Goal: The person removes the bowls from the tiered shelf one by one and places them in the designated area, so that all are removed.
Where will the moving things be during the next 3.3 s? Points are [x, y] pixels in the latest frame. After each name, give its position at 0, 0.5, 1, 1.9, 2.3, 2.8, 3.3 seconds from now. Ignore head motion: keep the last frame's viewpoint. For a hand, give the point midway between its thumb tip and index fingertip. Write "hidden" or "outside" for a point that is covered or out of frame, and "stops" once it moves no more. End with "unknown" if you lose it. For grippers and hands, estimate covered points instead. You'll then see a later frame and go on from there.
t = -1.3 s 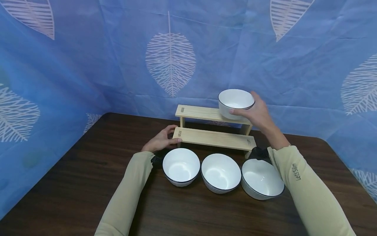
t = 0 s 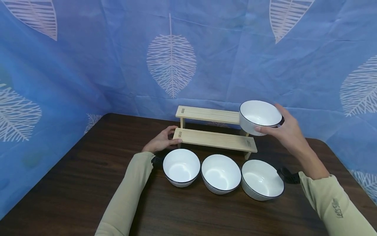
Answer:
white bowl with dark rim: [260, 117] [268, 123] [274, 129] [285, 141] [292, 149] [298, 157] [297, 167]
right hand: [270, 113] [278, 120] [286, 127] [297, 139] [304, 147] [311, 154] [312, 161]

